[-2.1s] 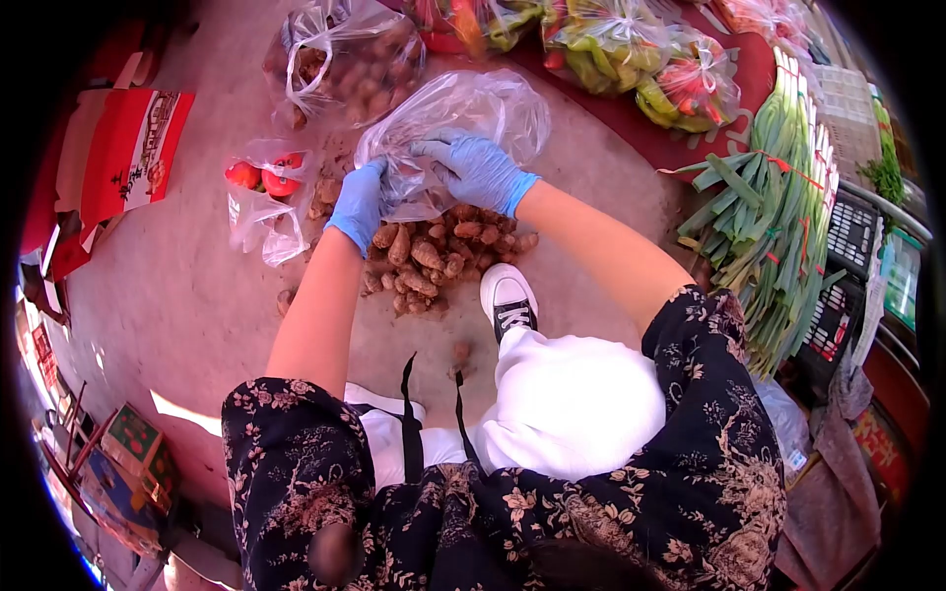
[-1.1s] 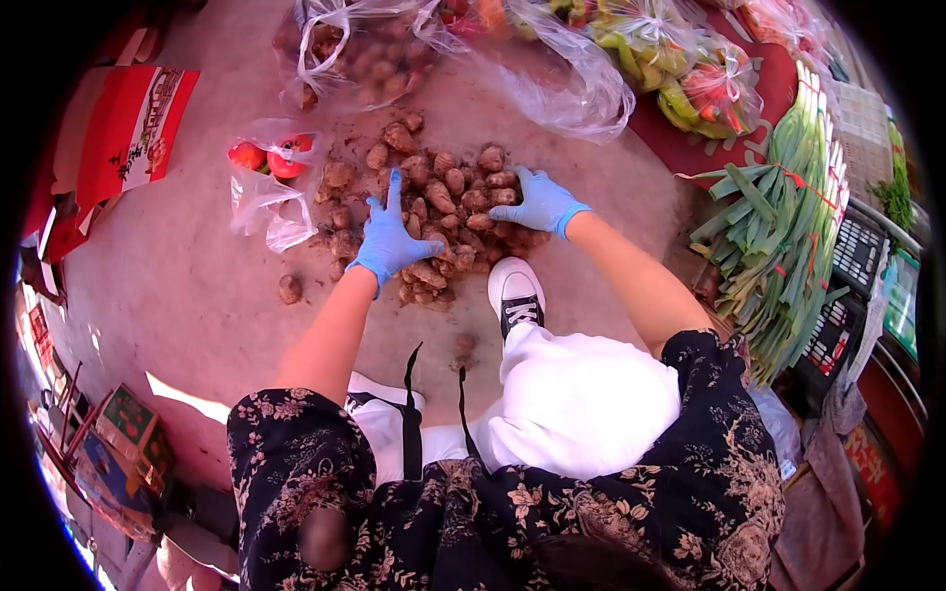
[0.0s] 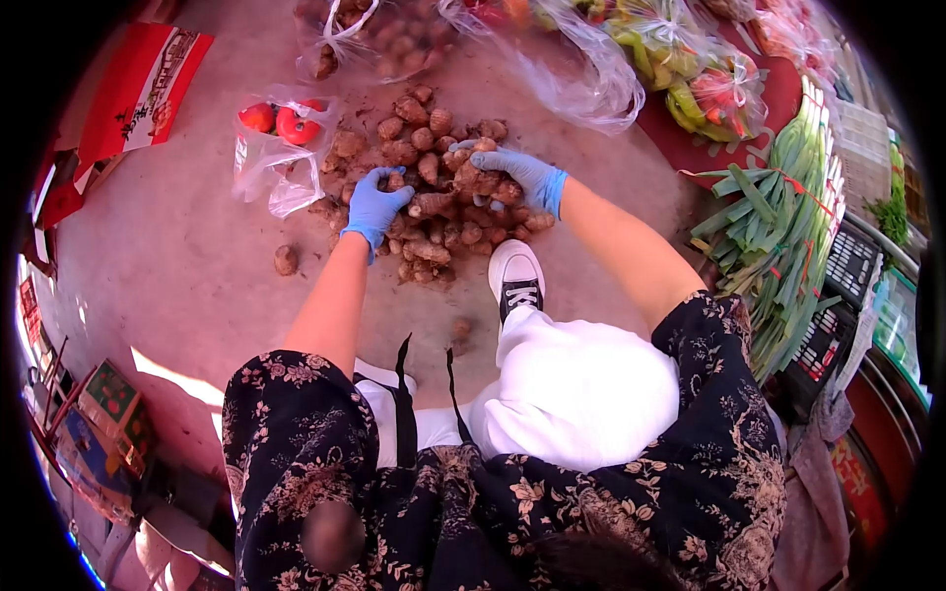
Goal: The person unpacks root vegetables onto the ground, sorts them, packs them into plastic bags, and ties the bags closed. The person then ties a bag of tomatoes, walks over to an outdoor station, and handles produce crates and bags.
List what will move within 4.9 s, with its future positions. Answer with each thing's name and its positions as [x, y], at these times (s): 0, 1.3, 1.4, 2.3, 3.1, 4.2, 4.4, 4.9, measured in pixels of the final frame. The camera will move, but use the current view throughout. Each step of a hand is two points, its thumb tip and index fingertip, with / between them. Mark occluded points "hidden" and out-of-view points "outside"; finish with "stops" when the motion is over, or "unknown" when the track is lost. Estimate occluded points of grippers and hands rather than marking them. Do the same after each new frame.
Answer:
clear plastic bag: [565, 62] [565, 62] [565, 62] [565, 62] [565, 62] [561, 88] [565, 103] [541, 73]
handful of brown taro roots: [482, 174] [499, 150] [505, 146] [568, 75] [576, 64] hidden hidden hidden
handful of brown taro roots: [402, 189] [382, 178] [386, 180] [519, 63] [530, 62] hidden hidden hidden
left hand: [411, 190]/[398, 174] [366, 129]/[396, 129] [364, 130]/[390, 137] [499, 33]/[533, 39] [483, 82]/[491, 65] [505, 30]/[481, 22] [505, 90]/[489, 79] outside
right hand: [474, 157]/[455, 153] [516, 105]/[472, 120] [522, 96]/[475, 109] [588, 51]/[557, 50] [560, 131]/[561, 107] [598, 131]/[596, 131] [588, 155]/[585, 155] [575, 143]/[566, 144]

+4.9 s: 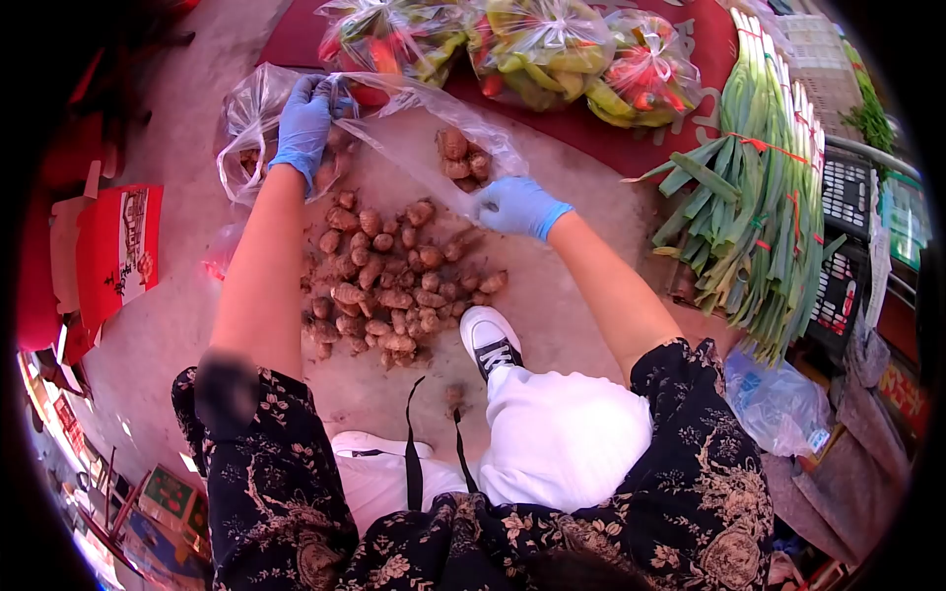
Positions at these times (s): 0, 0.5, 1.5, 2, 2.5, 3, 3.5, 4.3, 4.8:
clear plastic bag: [436, 145] [439, 160] [449, 153] [449, 153] [449, 153] [449, 153] [449, 153] [456, 147] [425, 144]
handful of brown taro roots: hidden [401, 325] [387, 313] [384, 321] [392, 302] [482, 147] [462, 153] hidden hidden
left hand: [329, 80]/[338, 79] [352, 122]/[351, 125] [407, 328]/[366, 290] [388, 325]/[372, 299] [398, 323]/[382, 287] [490, 169]/[458, 136] [419, 175]/[407, 142] [337, 89]/[356, 90] [302, 126]/[315, 126]
right hand: [488, 207]/[482, 208] [519, 126]/[519, 91] [406, 283]/[420, 262] [393, 295]/[401, 280] [404, 287]/[408, 269] [509, 132]/[507, 127] [501, 156]/[520, 130] [583, 111]/[567, 100] [545, 122]/[540, 122]

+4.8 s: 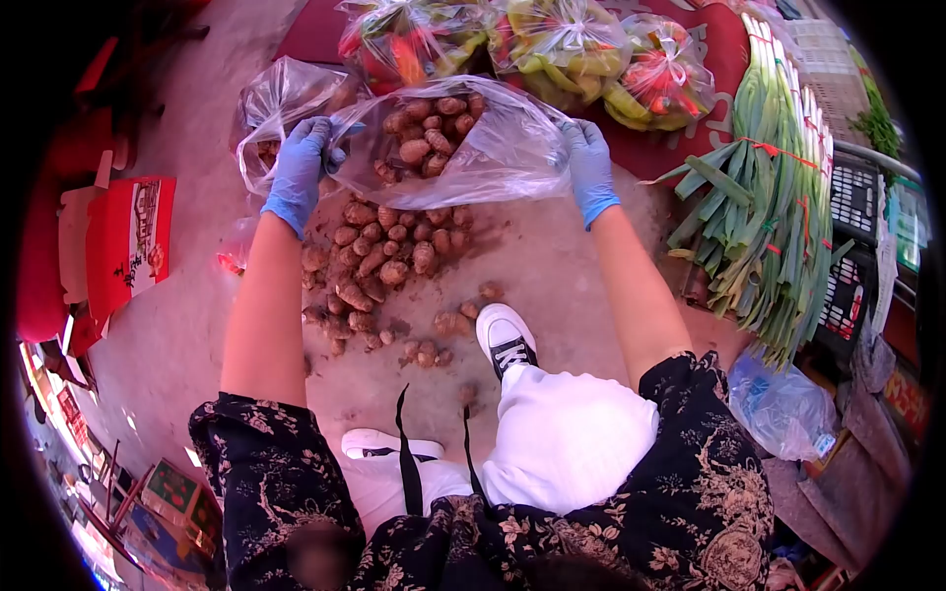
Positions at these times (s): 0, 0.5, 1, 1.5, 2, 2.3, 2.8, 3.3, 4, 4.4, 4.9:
clear plastic bag: [446, 142] [444, 163] stops
handful of brown taro roots: hidden hidden hidden hidden hidden [449, 314] [449, 314] [440, 313] [426, 278] [428, 173] hidden
small brown taro root: hidden hidden hidden hidden [428, 251] [426, 142] hidden hidden hidden hidden hidden
small brown taro root: hidden hidden hidden hidden [395, 309] [388, 289] hidden hidden hidden hidden hidden
left hand: [325, 119]/[338, 120] [314, 189]/[306, 176] [402, 299]/[384, 263] [403, 326]/[389, 291] [403, 317]/[392, 298] [401, 297]/[389, 285] [386, 182]/[389, 173] [415, 331]/[428, 342] [397, 250]/[418, 244] [395, 176]/[364, 156] [361, 233]/[339, 224]
right hand: [566, 123]/[561, 123] [427, 258]/[434, 235] [418, 274]/[395, 222] [428, 284]/[405, 270] [423, 267]/[413, 256] [417, 155]/[414, 135] [463, 240]/[462, 225] [464, 306]/[449, 267] [405, 255]/[408, 236] [469, 152]/[475, 121] [473, 197]/[472, 170]

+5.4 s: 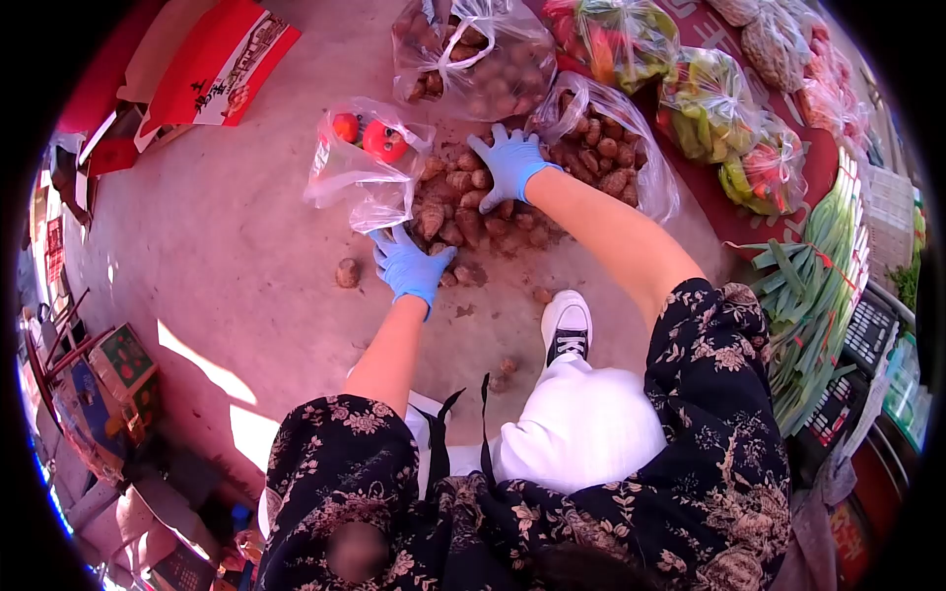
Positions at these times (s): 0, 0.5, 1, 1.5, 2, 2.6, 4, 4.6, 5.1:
handful of brown taro roots: [455, 207] [456, 218] [481, 235] [497, 249] [603, 166] [596, 162] hidden hidden hidden
handful of brown taro roots: hidden hidden hidden hidden hidden hidden [511, 216] [511, 216] [496, 185]
left hand: [447, 249]/[399, 216] [457, 262]/[416, 230] [453, 220]/[470, 226] [480, 232]/[487, 235] [596, 153]/[587, 137] [579, 114]/[557, 88] [519, 126]/[513, 110] [501, 250]/[470, 197] [421, 207]/[422, 176]
right hand: [489, 205]/[480, 135] [480, 244]/[476, 173] [476, 221]/[485, 188] [490, 235]/[499, 206] [612, 157]/[615, 131] [644, 206]/[637, 211] [582, 254]/[575, 235] [526, 238]/[537, 192] [503, 186]/[499, 156]

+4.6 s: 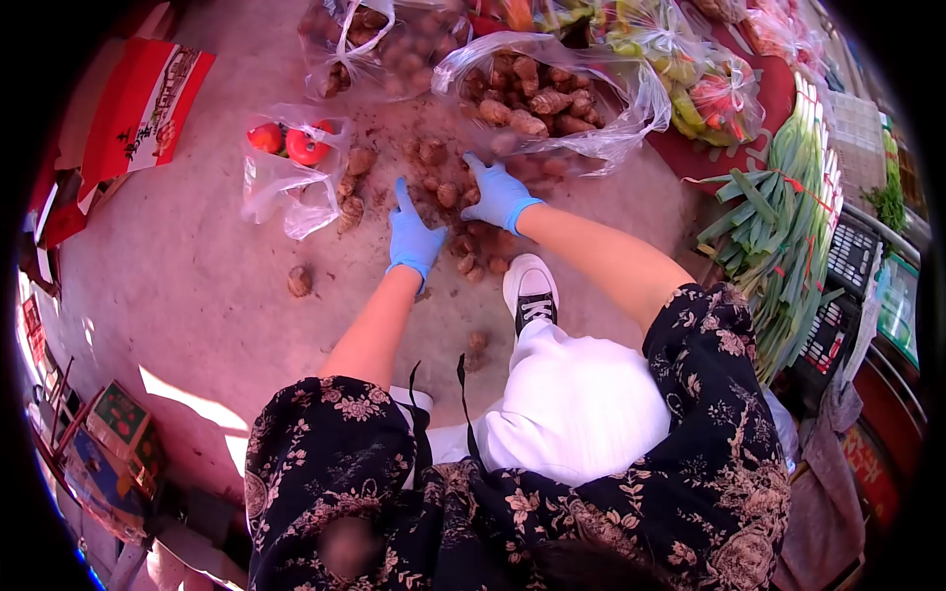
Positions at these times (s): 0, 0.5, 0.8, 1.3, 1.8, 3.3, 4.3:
handful of brown taro roots: [448, 189] [431, 161] [433, 162] [465, 178] [455, 211] hidden hidden
handful of brown taro roots: [477, 251] [477, 251] [477, 251] [477, 251] [477, 251] [468, 255] [486, 170]
left hand: [444, 226]/[401, 179] [353, 200]/[348, 169] [358, 180]/[333, 168] [388, 208]/[383, 199] [449, 229]/[446, 191] [445, 250]/[437, 259] [456, 142]/[491, 135]
right hand: [467, 210]/[471, 160] [432, 161]/[422, 131] [429, 172]/[424, 137] [462, 197]/[460, 160] [458, 206]/[446, 187] [491, 252]/[488, 209] [512, 167]/[490, 142]

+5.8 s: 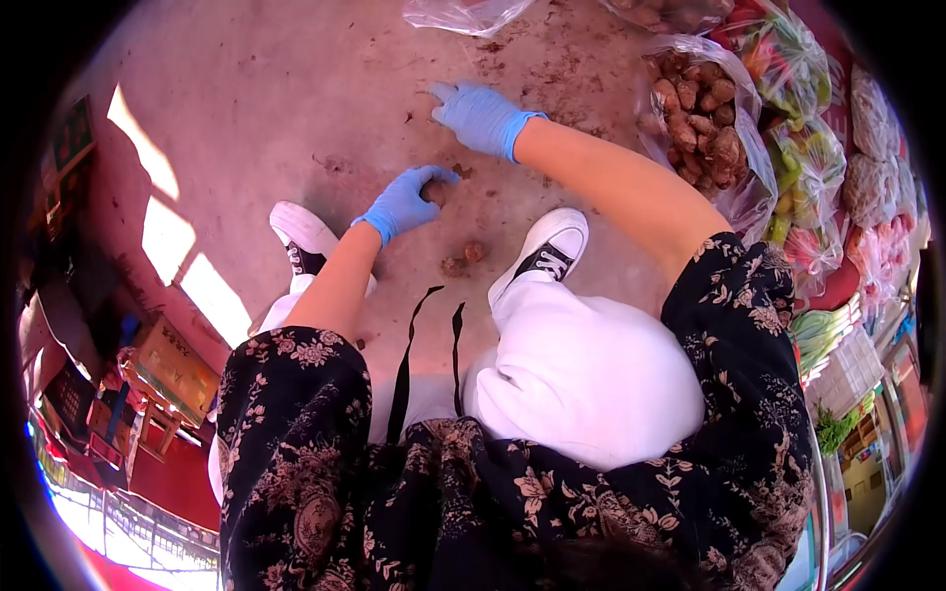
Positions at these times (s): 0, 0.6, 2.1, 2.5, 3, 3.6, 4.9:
clear plastic bag: [705, 130] [705, 130] [722, 152] [732, 149] [719, 151] [762, 168] [718, 144]
pair of small taro roots: [464, 259] [477, 242] hidden hidden hidden hidden hidden
oblong brown taro root: [435, 191] [469, 224] hidden hidden hidden hidden hidden
left hand: [433, 202]/[449, 177] [456, 217]/[465, 212] [762, 109]/[757, 110] [803, 117]/[804, 124] [797, 107]/[797, 116] [830, 121]/[829, 124] [745, 119]/[755, 129]
right hand: [458, 132]/[447, 119] [489, 243]/[476, 216] [737, 229]/[749, 232] [758, 180]/[785, 164] [768, 249]/[760, 240] [835, 289]/[839, 270] [783, 216]/[777, 212]

